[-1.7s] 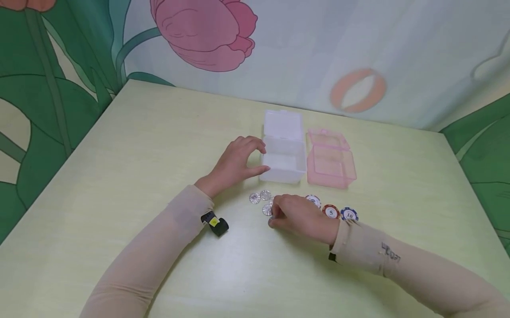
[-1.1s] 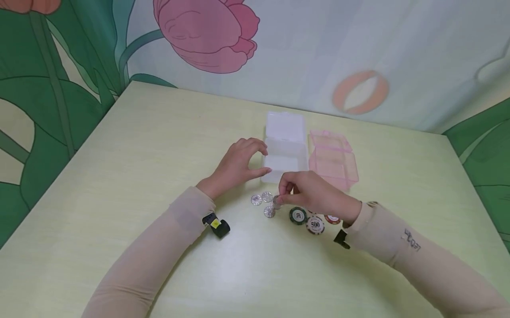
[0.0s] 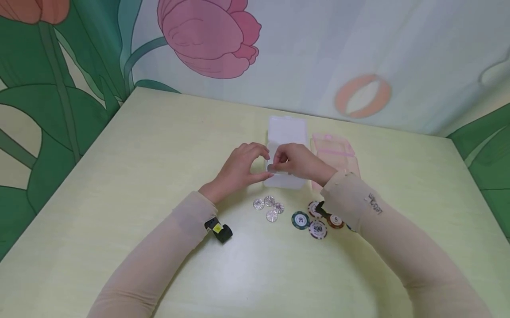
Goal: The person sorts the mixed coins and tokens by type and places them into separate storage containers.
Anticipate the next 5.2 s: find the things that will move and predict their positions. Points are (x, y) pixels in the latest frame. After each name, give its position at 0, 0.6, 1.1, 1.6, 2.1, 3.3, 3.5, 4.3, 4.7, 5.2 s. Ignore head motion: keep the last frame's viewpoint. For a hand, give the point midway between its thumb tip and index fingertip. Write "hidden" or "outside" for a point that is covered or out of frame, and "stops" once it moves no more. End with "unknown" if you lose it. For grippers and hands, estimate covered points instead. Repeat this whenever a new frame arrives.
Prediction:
right hand: (272, 167) (271, 170) (272, 170) (271, 169) (279, 164) (280, 198) (279, 200) (277, 206) stops

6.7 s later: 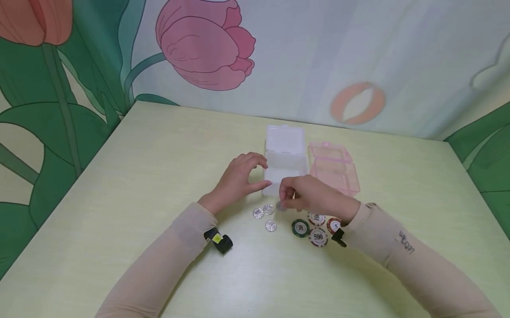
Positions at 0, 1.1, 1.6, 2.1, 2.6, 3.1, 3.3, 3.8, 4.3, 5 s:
silver coin: (281, 206) (281, 173) (280, 173) (276, 176) (278, 178) stops
right hand: (281, 202) (281, 172) (281, 171) (276, 174) (278, 176) (278, 176) (278, 176) (278, 176) (279, 173) (281, 172)

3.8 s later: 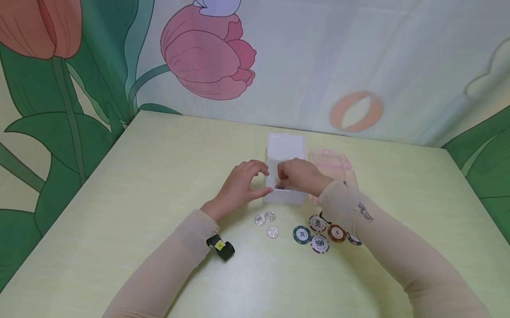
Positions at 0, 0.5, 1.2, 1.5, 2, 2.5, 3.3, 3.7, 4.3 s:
right hand: (278, 182) (280, 180) (281, 179) (282, 180) (283, 190) (281, 203) (275, 213) (274, 217) (271, 223)

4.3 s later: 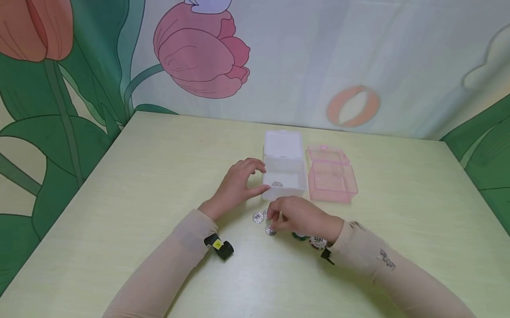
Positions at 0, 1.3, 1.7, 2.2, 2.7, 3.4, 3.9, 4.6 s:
silver coin: (270, 230) (269, 230) (269, 230) (270, 231) (271, 229) (277, 206) (278, 191) (277, 177)
right hand: (269, 220) (270, 225) (269, 224) (269, 224) (270, 220) (276, 201) (278, 186) (277, 174)

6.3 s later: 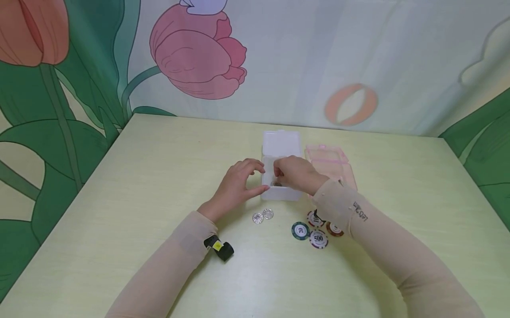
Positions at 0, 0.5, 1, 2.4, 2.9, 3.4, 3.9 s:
right hand: (276, 178) (274, 175) (276, 174) (277, 191) (273, 204) (268, 209) (268, 211)

